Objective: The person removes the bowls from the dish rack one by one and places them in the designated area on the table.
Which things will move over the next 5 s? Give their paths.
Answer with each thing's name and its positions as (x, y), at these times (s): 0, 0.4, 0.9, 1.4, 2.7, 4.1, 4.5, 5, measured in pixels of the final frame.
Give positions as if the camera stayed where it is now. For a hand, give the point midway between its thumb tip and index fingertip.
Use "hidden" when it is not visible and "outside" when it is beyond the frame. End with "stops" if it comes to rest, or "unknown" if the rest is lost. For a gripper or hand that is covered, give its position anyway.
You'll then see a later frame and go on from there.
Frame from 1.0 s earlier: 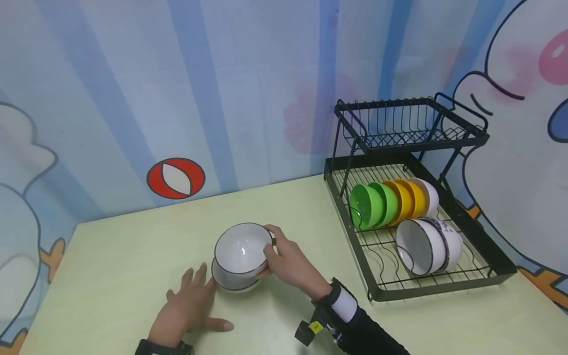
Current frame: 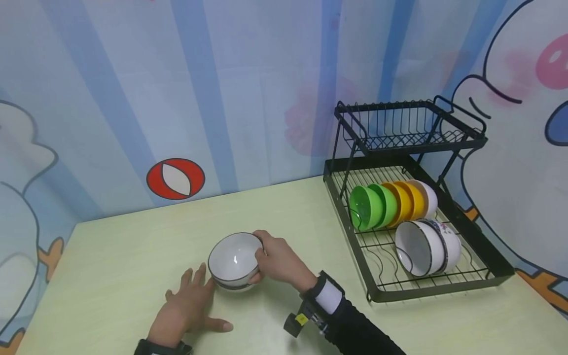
right hand: (257, 238) (258, 236) (279, 228) (328, 225) (399, 228) (401, 232) (397, 234) (396, 238)

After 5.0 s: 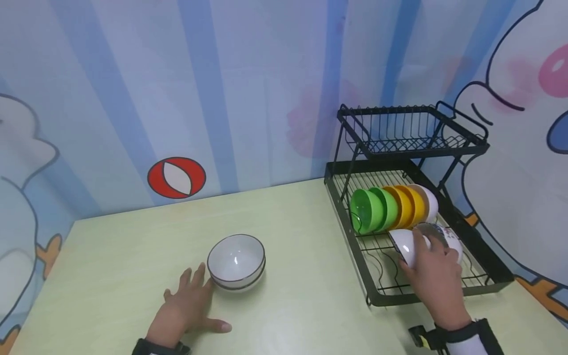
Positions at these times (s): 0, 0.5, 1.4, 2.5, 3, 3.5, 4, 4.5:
white bowl with thin patterned rim: (409, 248) (406, 249) (408, 241) (385, 250) (373, 234) (348, 232) (329, 233) (319, 232)
right hand: (397, 241) (397, 246) (399, 237) (391, 221) (384, 216) (359, 220) (342, 224) (331, 224)

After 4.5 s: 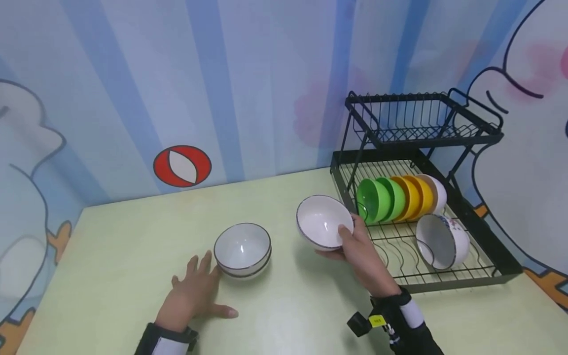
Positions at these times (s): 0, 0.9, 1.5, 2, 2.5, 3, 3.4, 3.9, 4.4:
white bowl with thin patterned rim: (325, 223) (305, 236) (307, 239) stops
right hand: (337, 215) (318, 227) (318, 229) (317, 232) (316, 232) (329, 222) (339, 226) (382, 222) (439, 220)

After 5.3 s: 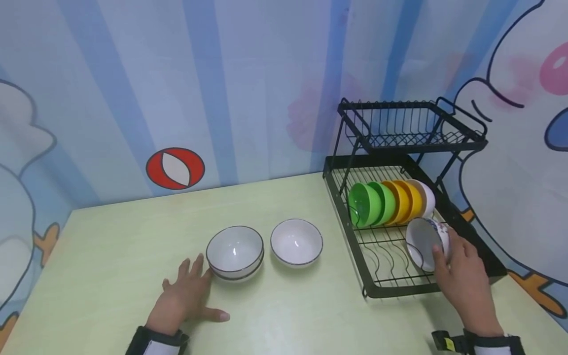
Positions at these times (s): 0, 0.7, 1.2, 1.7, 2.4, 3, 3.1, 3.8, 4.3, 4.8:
white bowl with floral pattern: (430, 245) (429, 244) (430, 244) (430, 246) (434, 244) (446, 237) (448, 236) (436, 228) (426, 224) (402, 219)
right hand: (430, 232) (427, 229) (424, 232) (424, 238) (433, 236) (452, 231) (457, 230) (448, 220) (431, 217) (405, 207)

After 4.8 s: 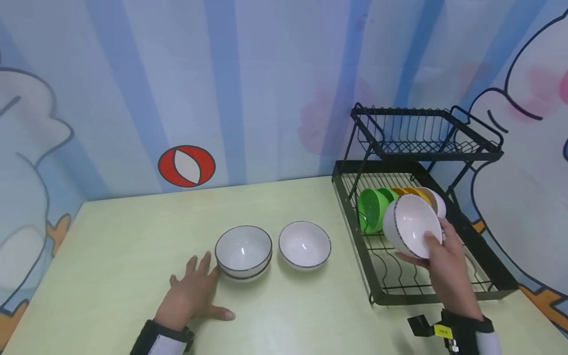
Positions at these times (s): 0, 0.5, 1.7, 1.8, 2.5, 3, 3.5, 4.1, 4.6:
white bowl with floral pattern: (413, 227) (388, 210) (355, 203) (352, 204) (341, 207) (325, 215) (311, 223) (305, 230) (302, 233)
right hand: (416, 215) (393, 199) (363, 187) (360, 187) (349, 191) (333, 199) (320, 207) (316, 212) (313, 216)

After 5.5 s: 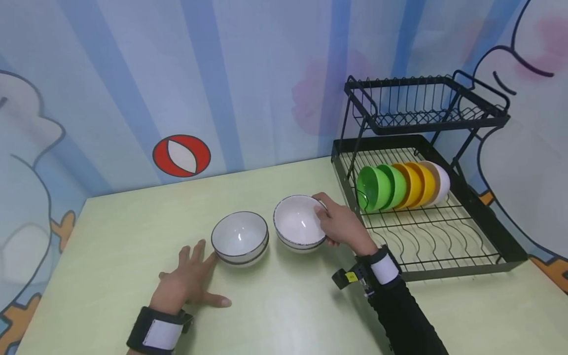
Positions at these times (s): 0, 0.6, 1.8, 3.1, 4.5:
right hand: (310, 203) (312, 202) (360, 178) (364, 181) (363, 182)

